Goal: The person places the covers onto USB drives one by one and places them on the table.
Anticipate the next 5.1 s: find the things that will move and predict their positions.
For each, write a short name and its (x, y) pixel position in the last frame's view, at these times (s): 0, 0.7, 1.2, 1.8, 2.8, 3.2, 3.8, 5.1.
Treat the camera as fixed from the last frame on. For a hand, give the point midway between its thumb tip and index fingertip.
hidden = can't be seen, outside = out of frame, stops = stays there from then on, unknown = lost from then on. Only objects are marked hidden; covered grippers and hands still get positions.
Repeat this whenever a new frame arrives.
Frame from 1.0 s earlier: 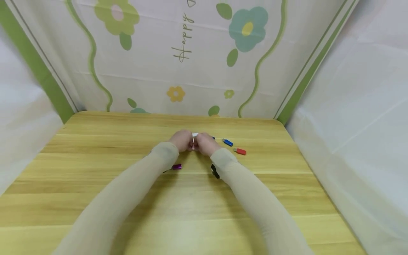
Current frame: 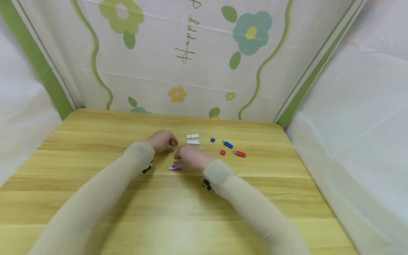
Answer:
purple USB drive: (175, 168) (178, 170) (192, 172) (208, 175) (202, 178) (198, 177) (193, 174) (189, 172)
clear USB cap: hidden hidden (172, 153) (171, 164) (174, 166) (177, 170) (179, 169) (182, 170)
left hand: (175, 147) (169, 148) (168, 155) (169, 168) (172, 168) (176, 173) (178, 174) (181, 174)
right hand: (174, 166) (179, 173) (193, 177) (209, 182) (202, 183) (197, 182) (192, 179) (189, 175)

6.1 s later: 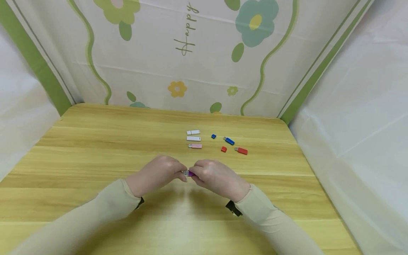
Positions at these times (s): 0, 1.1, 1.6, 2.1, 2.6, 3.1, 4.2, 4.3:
purple USB drive: (191, 174) (197, 158) stops
clear USB cap: (186, 173) (192, 158) (192, 155) (193, 155) hidden hidden (190, 156) (190, 156)
left hand: (186, 178) (192, 164) (191, 160) (192, 158) (191, 159) (188, 157) (192, 150) (197, 146)
right hand: (190, 176) (196, 161) (194, 158) (194, 157) (195, 157) (194, 157) (208, 148) (216, 143)

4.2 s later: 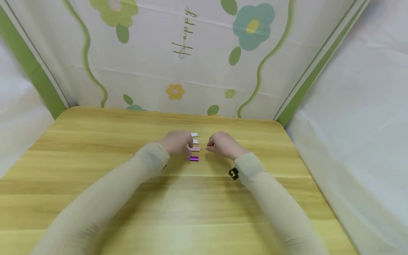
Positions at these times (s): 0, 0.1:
right hand: (206, 150) (214, 146)

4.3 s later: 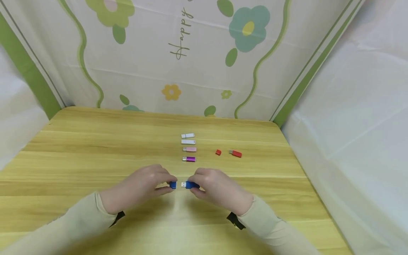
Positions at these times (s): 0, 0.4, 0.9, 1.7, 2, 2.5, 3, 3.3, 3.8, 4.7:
blue USB drive: (190, 185) (185, 187) (183, 186) (182, 186) (184, 187) (189, 185) (192, 170) (192, 167) (190, 168) (189, 170)
blue USB cap: (173, 185) (173, 186) (174, 186) (176, 186) (180, 187) (184, 185) (187, 170) (187, 167) (185, 168) (186, 170)
left hand: (173, 190) (174, 190) (175, 191) (175, 192) (177, 194) (181, 191) (186, 175) (186, 171) (184, 170) (181, 173)
right hand: (189, 189) (185, 191) (182, 191) (182, 190) (184, 191) (189, 189) (192, 175) (192, 170) (189, 172) (189, 173)

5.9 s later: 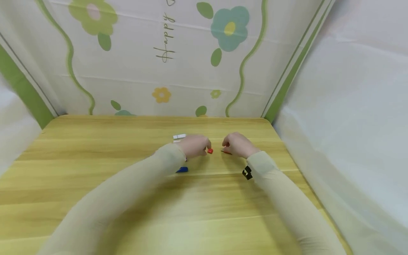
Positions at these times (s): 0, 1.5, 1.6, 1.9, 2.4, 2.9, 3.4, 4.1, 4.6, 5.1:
red USB drive: (227, 152) (220, 153) (217, 155) (209, 161) (198, 170) (184, 181) (177, 189) (174, 191) (176, 191) (179, 181)
red USB cap: (210, 151) (208, 151) (205, 154) (199, 159) (190, 169) (178, 181) (172, 191) (170, 192) (173, 191) (175, 181)
left hand: (207, 153) (208, 156) (206, 159) (200, 163) (189, 176) (175, 187) (170, 196) (168, 196) (170, 196) (174, 187)
right hand: (223, 149) (220, 158) (216, 160) (209, 165) (197, 174) (183, 185) (178, 193) (175, 194) (176, 194) (178, 186)

